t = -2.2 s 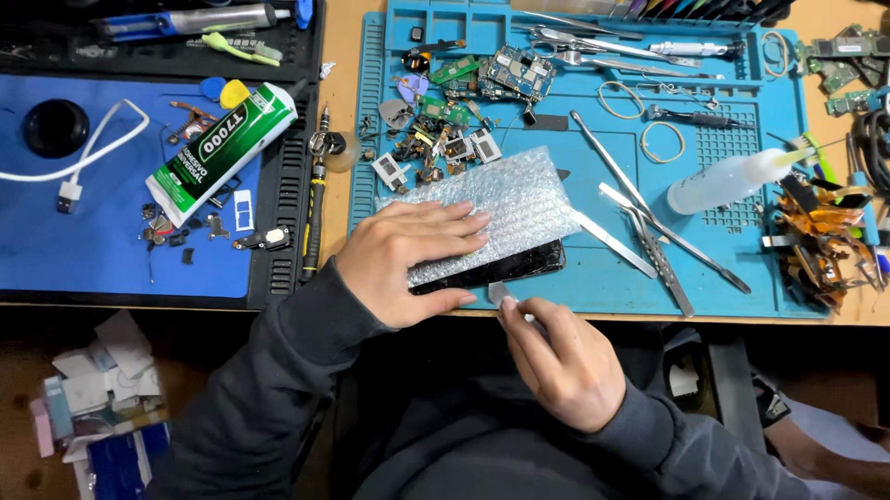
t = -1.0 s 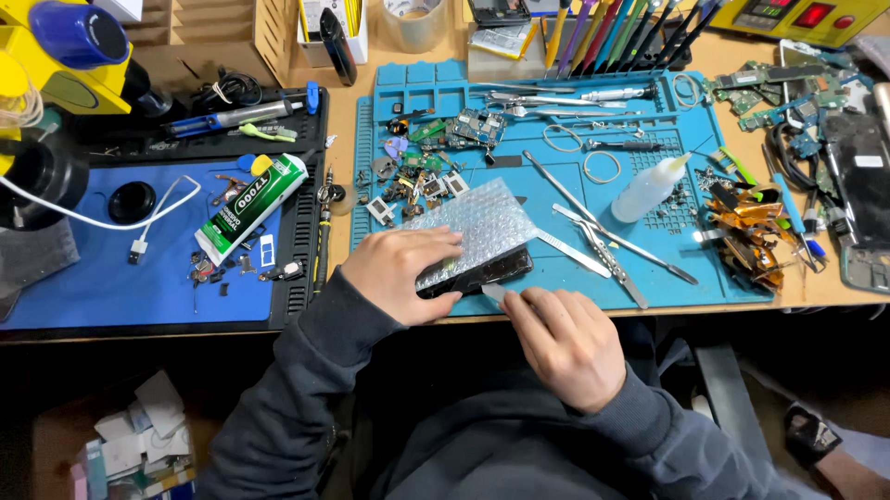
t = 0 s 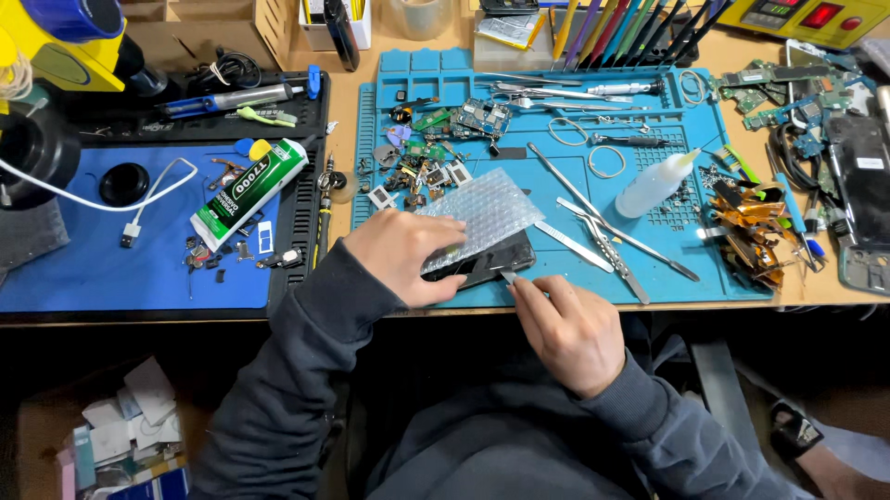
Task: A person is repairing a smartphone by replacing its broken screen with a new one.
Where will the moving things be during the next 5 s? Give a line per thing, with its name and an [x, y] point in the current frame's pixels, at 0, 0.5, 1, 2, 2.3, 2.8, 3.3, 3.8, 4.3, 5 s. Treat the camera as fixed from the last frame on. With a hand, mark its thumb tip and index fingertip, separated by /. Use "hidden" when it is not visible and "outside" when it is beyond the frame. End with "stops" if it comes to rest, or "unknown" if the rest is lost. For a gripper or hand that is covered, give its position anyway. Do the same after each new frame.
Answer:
wide thin metal pry blade: [509, 278] [512, 284] [571, 267] [537, 275] [535, 270] [536, 267] [535, 273] [509, 282] [507, 281] [483, 288]
left hand: [460, 278]/[464, 241] [455, 257]/[463, 233] [456, 257]/[466, 235] [474, 292]/[476, 246] [474, 291]/[474, 243] stops
right hand: [519, 290]/[521, 286] [521, 300]/[525, 290] [588, 281]/[583, 270] [546, 282]/[549, 276] [548, 277]/[548, 272] [545, 278]/[544, 272] [557, 288]/[548, 280] [521, 293]/[517, 285] [520, 283]/[518, 279] [498, 298]/[493, 290]

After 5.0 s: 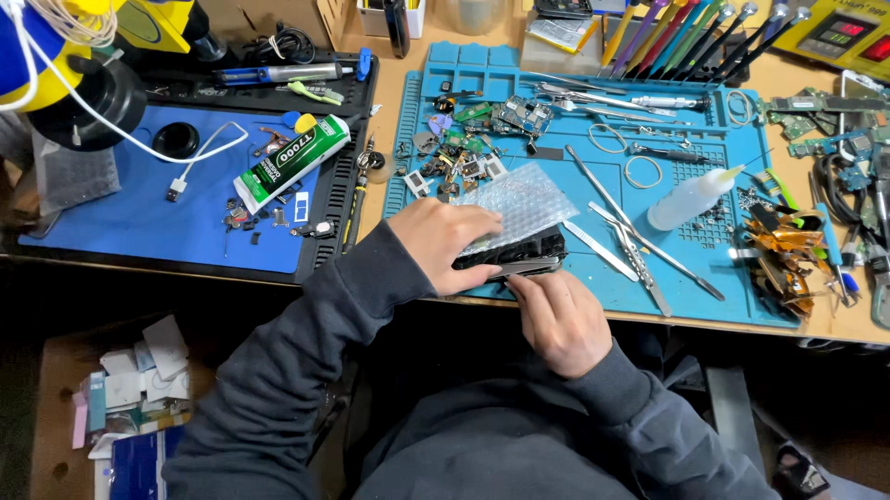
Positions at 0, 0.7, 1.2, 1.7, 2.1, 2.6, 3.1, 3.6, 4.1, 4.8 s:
wide thin metal pry blade: [503, 276] [507, 279] [509, 281] hidden hidden hidden hidden [493, 271] [530, 254] [526, 258]
left hand: [494, 271]/[496, 236] [493, 269]/[496, 233] [489, 278]/[493, 232] [467, 305]/[502, 227] [473, 288]/[498, 229] [472, 276]/[495, 230] [470, 272]/[480, 236] [467, 267]/[481, 234] [475, 256]/[492, 226] [479, 269]/[461, 244]
right hand: [518, 288]/[513, 279] [517, 273]/[519, 271] [527, 303]/[516, 288] [489, 295]/[487, 283] [494, 278]/[494, 274] [496, 288]/[491, 281] [494, 286]/[495, 280] [520, 302]/[501, 272] [565, 267]/[534, 248] [525, 272]/[536, 275]

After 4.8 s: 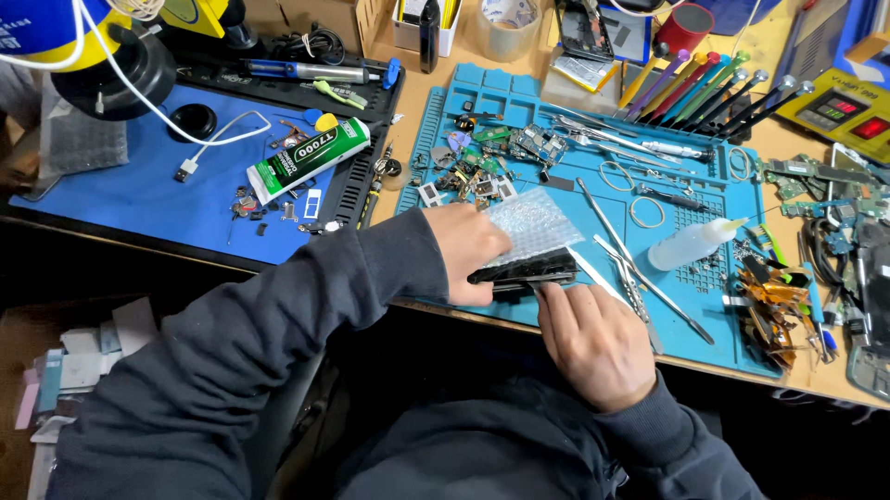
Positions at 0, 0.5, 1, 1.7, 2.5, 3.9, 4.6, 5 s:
black smartphone with broken screen: [520, 272] [513, 272] [512, 257] [516, 263] [510, 259] [518, 268] [528, 253] [531, 251]
bubble wrap pouch: [526, 226] [524, 222] [525, 219] [524, 223] [534, 228] [537, 252] [546, 240] [548, 240]
wide thin metal pry blade: [540, 280] [536, 282] [528, 278] [571, 312] hidden [620, 283] stops
slim flat metal scalpel tool: [598, 278] [598, 278] [598, 278] [598, 278] [598, 278] [598, 247] [642, 278] [624, 275]
left hand: [489, 286]/[474, 259] [488, 274]/[481, 253] [487, 264]/[498, 246] [488, 266]/[504, 240] [475, 236]/[503, 238] [441, 218]/[511, 266] [486, 214]/[521, 250] [492, 213]/[521, 247]
right hand: [538, 293]/[548, 298] [538, 303]/[545, 305] [535, 304]/[542, 297] [600, 324]/[593, 309] [650, 291]/[644, 290] [626, 271]/[622, 289] [679, 302]/[660, 283] [651, 299]/[635, 280]

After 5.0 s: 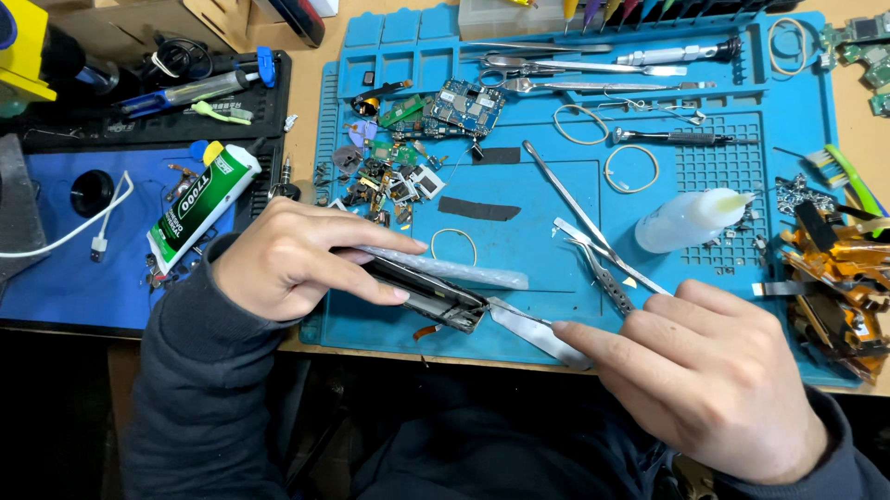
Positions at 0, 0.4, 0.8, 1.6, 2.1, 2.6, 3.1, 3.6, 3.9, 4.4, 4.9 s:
slim flat metal scalpel tool: [540, 321] [540, 321] [546, 322] [530, 315] [514, 313] [545, 335] [519, 309] [504, 305] [541, 320] [524, 308] [531, 293]
left hand: [369, 252]/[402, 298] [368, 253]/[403, 299] [369, 254]/[401, 300] [368, 256]/[403, 301] [362, 255]/[401, 305] [358, 255]/[400, 305] [350, 258]/[400, 306] [362, 258]/[400, 304] [342, 257]/[397, 306] [327, 267]/[399, 310] [324, 268]/[401, 308]
right hand: [587, 346]/[564, 319] [588, 349]/[565, 323] [593, 351]/[567, 323] [571, 351]/[550, 323] [561, 336]/[536, 316] [589, 358]/[567, 335] [585, 333]/[538, 316] [559, 323]/[524, 306] [607, 340]/[556, 321] [517, 309]/[535, 307] [515, 317]/[529, 321]

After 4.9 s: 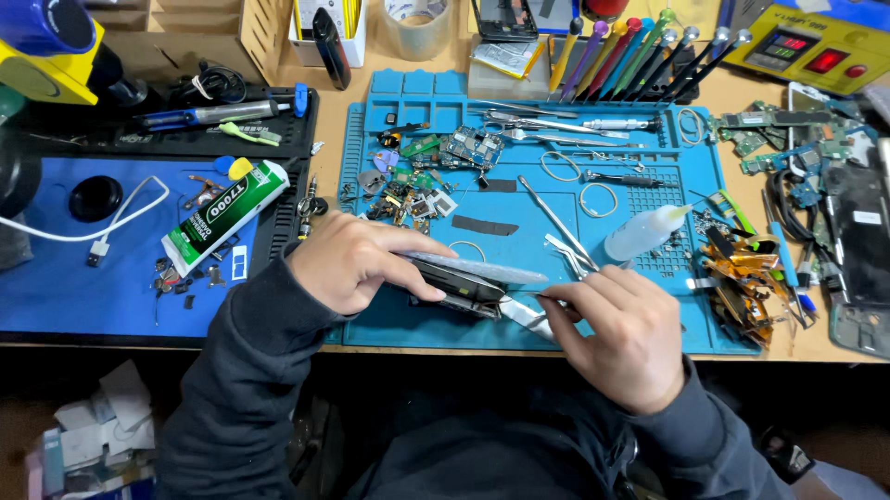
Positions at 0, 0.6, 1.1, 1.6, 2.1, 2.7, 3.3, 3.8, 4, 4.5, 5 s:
black smartphone with broken screen: [453, 287] [455, 290] [453, 296] [454, 297] [454, 319] [439, 337] [430, 327] [459, 320] [457, 311] [451, 311] [469, 300]
bubble wrap pouch: [477, 268] [476, 270] [470, 274] [477, 276] [477, 290] [465, 296] [464, 276] [475, 278] [476, 269] stops
slim flat metal scalpel tool: [534, 293] [578, 285] stops
left hand: [364, 268]/[436, 300] [389, 264]/[431, 300] [387, 269]/[434, 304] [371, 283]/[439, 301] [385, 325]/[439, 322] [408, 330]/[431, 304] [406, 298]/[428, 286] [428, 300]/[422, 291] [418, 286]/[419, 293] [445, 304]/[417, 279] [460, 305]/[433, 279]
right hand: [539, 300]/[549, 303] [585, 308]/[592, 312] [823, 313]/[824, 309] [796, 292]/[797, 298] [474, 346]/[482, 333] [481, 354]/[485, 344] [474, 368]/[474, 356] [478, 356]/[469, 329] [462, 342]/[462, 318] [423, 380]/[469, 317] [550, 330]/[555, 319]

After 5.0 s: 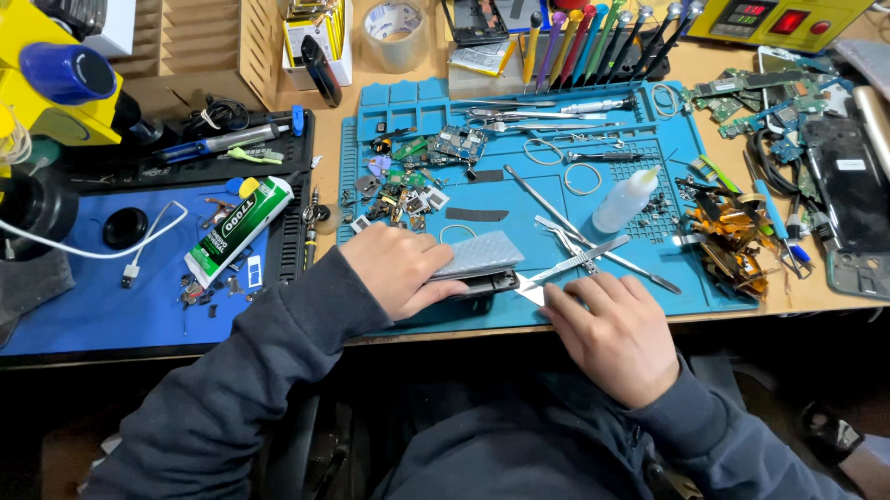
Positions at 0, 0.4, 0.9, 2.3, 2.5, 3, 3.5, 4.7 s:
black smartphone with broken screen: [469, 285] [472, 282] [467, 266] [460, 263] stops
bubble wrap pouch: [473, 254] [474, 252] [474, 237] [484, 221] stops
translucent squeeze bottle with needle tip: [623, 201] [623, 201] [623, 201] [661, 206] [606, 220] [562, 236] stops
left hand: [460, 289]/[434, 269] [459, 286]/[449, 258] [454, 267]/[475, 250] [430, 258]/[476, 285] [425, 250]/[473, 284] [426, 260]/[469, 292] [443, 255]/[473, 291] [453, 254]/[472, 290]
right hand: [549, 304]/[553, 294] [554, 305]/[567, 307] [616, 251]/[619, 242] [661, 223]/[670, 187] [595, 230]/[622, 197] [544, 243]/[570, 214] [538, 244]/[561, 223] [539, 248]/[558, 222]

